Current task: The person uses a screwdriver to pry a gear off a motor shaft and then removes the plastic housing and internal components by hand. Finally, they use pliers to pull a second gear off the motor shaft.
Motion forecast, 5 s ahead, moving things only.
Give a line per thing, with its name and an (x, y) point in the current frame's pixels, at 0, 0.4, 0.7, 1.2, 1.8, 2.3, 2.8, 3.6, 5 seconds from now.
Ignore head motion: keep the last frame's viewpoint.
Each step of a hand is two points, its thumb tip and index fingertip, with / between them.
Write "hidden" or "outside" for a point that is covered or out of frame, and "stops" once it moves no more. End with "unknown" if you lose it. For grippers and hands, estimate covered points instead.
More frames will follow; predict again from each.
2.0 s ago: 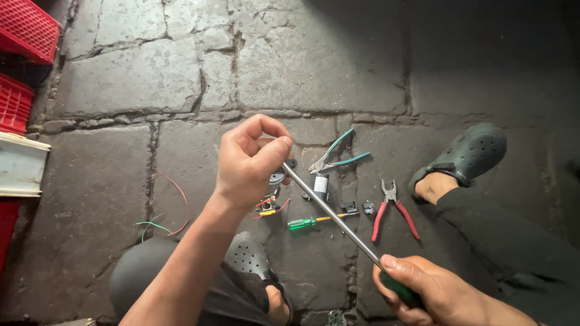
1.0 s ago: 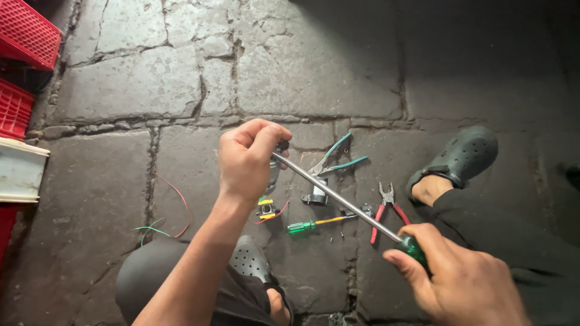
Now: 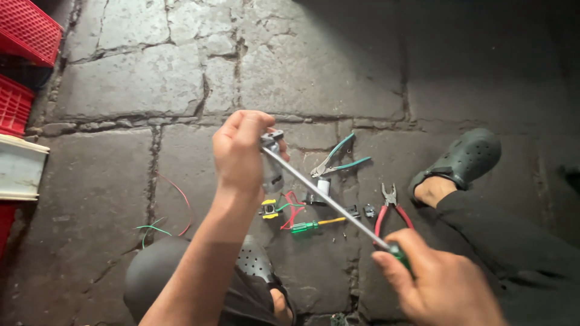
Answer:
long screwdriver with dark green handle: (344, 214) (372, 209) (358, 214) (364, 190) (396, 206) (393, 215) stops
silver DC motor with wires: (272, 169) (278, 166) (283, 172) (276, 161) (299, 181) (322, 195) (330, 227) (336, 222) (339, 190)
black plastic bracket: (273, 139) (287, 146) (288, 146) (276, 134) (305, 172) (328, 188) (342, 220) (345, 218) (342, 196)
round metal bearing with yellow center: hidden hidden hidden (273, 122) hidden hidden (365, 195) (364, 189) hidden
left hand: (261, 114)/(269, 118) (282, 122)/(282, 120) (283, 119)/(283, 122) (268, 103)/(289, 115) (291, 124)/(302, 145) (323, 141)/(328, 164) (363, 197)/(368, 194) (360, 192)/(363, 191) (346, 211)/(344, 146)
right hand: (376, 256)/(391, 242) (415, 260)/(422, 256) (398, 256)/(401, 276) (411, 246)/(410, 247) (385, 217)/(404, 219) (375, 150)/(383, 142) (368, 207)/(359, 180) (367, 199)/(363, 176) (352, 227)/(361, 199)

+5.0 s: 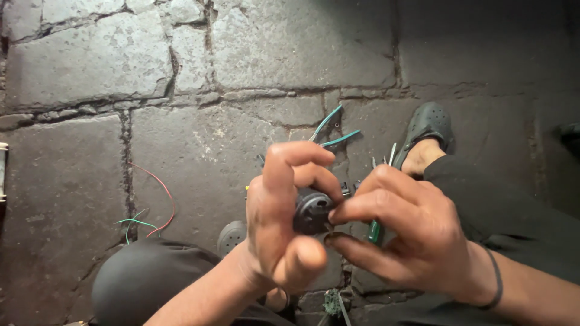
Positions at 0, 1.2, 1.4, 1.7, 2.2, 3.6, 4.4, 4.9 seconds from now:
silver DC motor with wires: (310, 210) (316, 208) (316, 212) (323, 218) (317, 194) (352, 199) (347, 189) (357, 185)
black plastic bracket: (316, 211) (360, 185) (358, 177) (347, 185) (326, 148) hidden hidden (345, 161)
round metal bearing with yellow center: hidden hidden (406, 181) hidden hidden hidden (384, 177) (406, 174)
left hand: (313, 254)/(319, 145) (296, 231)/(304, 129) (275, 211)/(310, 123) (323, 153)/(351, 145) (312, 160)/(320, 136) (368, 221)/(378, 171) (368, 212)/(368, 155) (371, 215)/(356, 139)
right hand: (332, 241)/(341, 211) (369, 208)/(367, 177) (366, 201)/(362, 171) (349, 204)/(352, 172) (325, 214)/(334, 171) (375, 193)/(373, 190) (370, 199)/(364, 173) (375, 188)/(364, 161)

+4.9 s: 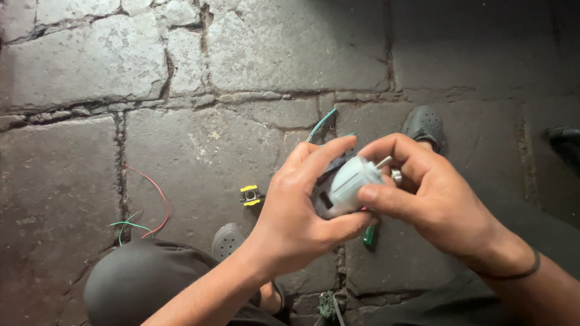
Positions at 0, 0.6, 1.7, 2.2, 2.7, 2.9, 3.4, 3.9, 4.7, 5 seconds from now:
silver DC motor with wires: (349, 187) (368, 168) (369, 168) (371, 161) (372, 170) (371, 171) (372, 167) (371, 171) (361, 190) (352, 191)
black plastic bracket: (337, 163) (327, 151) (317, 160) (312, 157) (312, 160) (311, 161) (312, 155) (316, 160) hidden hidden
round metal bearing with yellow center: (396, 177) hidden hidden hidden hidden hidden hidden hidden (407, 200) (402, 200)
left hand: (363, 216)/(347, 142) (354, 200)/(346, 132) (328, 181)/(339, 140) (344, 190)/(337, 142) (347, 190)/(337, 144) (347, 191)/(338, 146) (344, 191)/(335, 141) (330, 184)/(331, 147) (361, 212)/(354, 164) (360, 209)/(352, 175)
right hand: (366, 189)/(356, 164) (410, 168)/(383, 149) (406, 142)/(383, 178) (408, 132)/(391, 183) (401, 132)/(374, 191) (402, 130)/(374, 199) (404, 132)/(378, 192) (405, 144)/(388, 174) (351, 206)/(382, 176) (351, 217)/(372, 177)

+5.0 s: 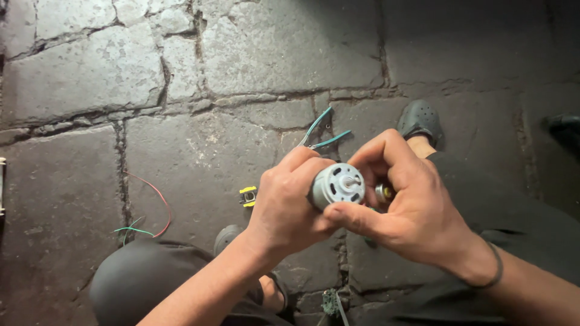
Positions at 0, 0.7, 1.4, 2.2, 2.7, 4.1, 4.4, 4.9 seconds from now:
silver DC motor with wires: (337, 187) (285, 171) (294, 194) (312, 212) stops
black plastic bracket: hidden hidden (335, 162) (331, 222) (330, 225) (325, 231) (324, 227) (324, 225)
round metal bearing with yellow center: (385, 193) (398, 183) (413, 173) (402, 190) (401, 193) hidden hidden hidden
left hand: (347, 204)/(337, 171) (320, 184)/(306, 169) (322, 224)/(319, 197) (329, 237)/(330, 203) (332, 238)/(328, 204) (330, 243)/(326, 208) (331, 242)/(317, 214) (332, 235)/(318, 209)
right hand: (336, 212)/(356, 172) (378, 172)/(357, 160) (354, 175)/(354, 156) (358, 210)/(344, 190) (352, 208)/(339, 192) (342, 244)/(325, 203) stops

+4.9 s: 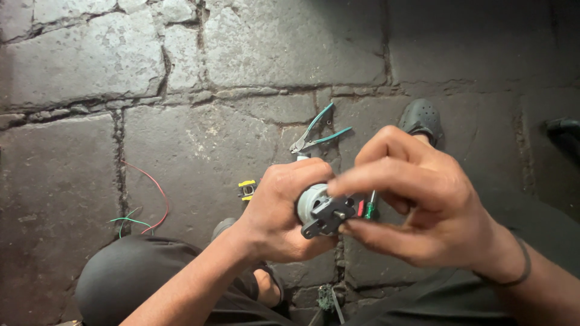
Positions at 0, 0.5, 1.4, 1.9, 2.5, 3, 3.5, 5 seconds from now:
silver DC motor with wires: (314, 205) (315, 213) (314, 211) (309, 196) (314, 196) (312, 188) (312, 187) (311, 183)
black plastic bracket: (331, 216) (332, 225) (332, 225) (321, 206) (327, 207) (331, 195) (331, 192) (338, 188)
left hand: (337, 226)/(325, 200) (336, 237)/(331, 214) (339, 236)/(323, 210) (326, 223)/(328, 192) (330, 218)/(326, 191) (340, 198)/(320, 173) (339, 197)/(320, 172) (302, 187)/(303, 164)
right hand: (349, 230)/(336, 192) (355, 241)/(332, 206) (343, 239)/(331, 207) (406, 118)/(382, 125) (357, 209)/(358, 178) (335, 205)/(346, 187) (338, 200)/(349, 182) (347, 195)/(360, 194)

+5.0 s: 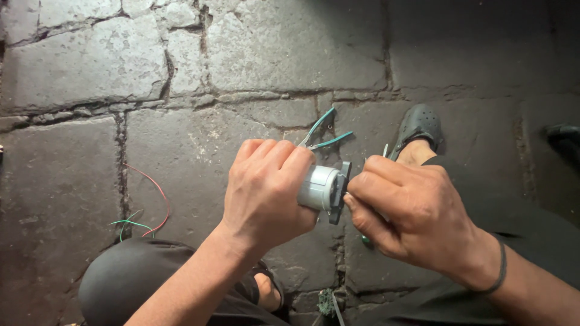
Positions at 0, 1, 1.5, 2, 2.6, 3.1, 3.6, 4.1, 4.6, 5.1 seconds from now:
silver DC motor with wires: (314, 187) (308, 180) (321, 197) (317, 199) (316, 201) (303, 179) (304, 177) (318, 193) (317, 198) (329, 207)
black plastic bracket: (340, 193) (329, 181) (332, 202) (330, 212) (330, 216) (318, 182) (317, 179) (328, 197) (326, 208) (334, 195)
round metal bearing with yellow center: hidden hidden (388, 196) (397, 197) (379, 178) (368, 167) (368, 170) (353, 188) (344, 199) (349, 176)
left hand: (305, 192)/(306, 169) (322, 193)/(312, 168) (346, 224)/(339, 185) (343, 224)/(327, 193) (349, 227)/(326, 198) (323, 199)/(317, 174) (324, 193)/(316, 172) (337, 217)/(330, 190) (339, 223)/(337, 195) (346, 246)/(351, 222)
right hand: (349, 200)/(362, 199) (360, 173)/(353, 181) (347, 231)/(333, 160) (349, 224)/(338, 187) (347, 228)/(333, 196) (387, 152)/(361, 136) (371, 174)/(360, 135) (364, 206)/(362, 157) (358, 216)/(352, 176) (370, 185)/(358, 172)

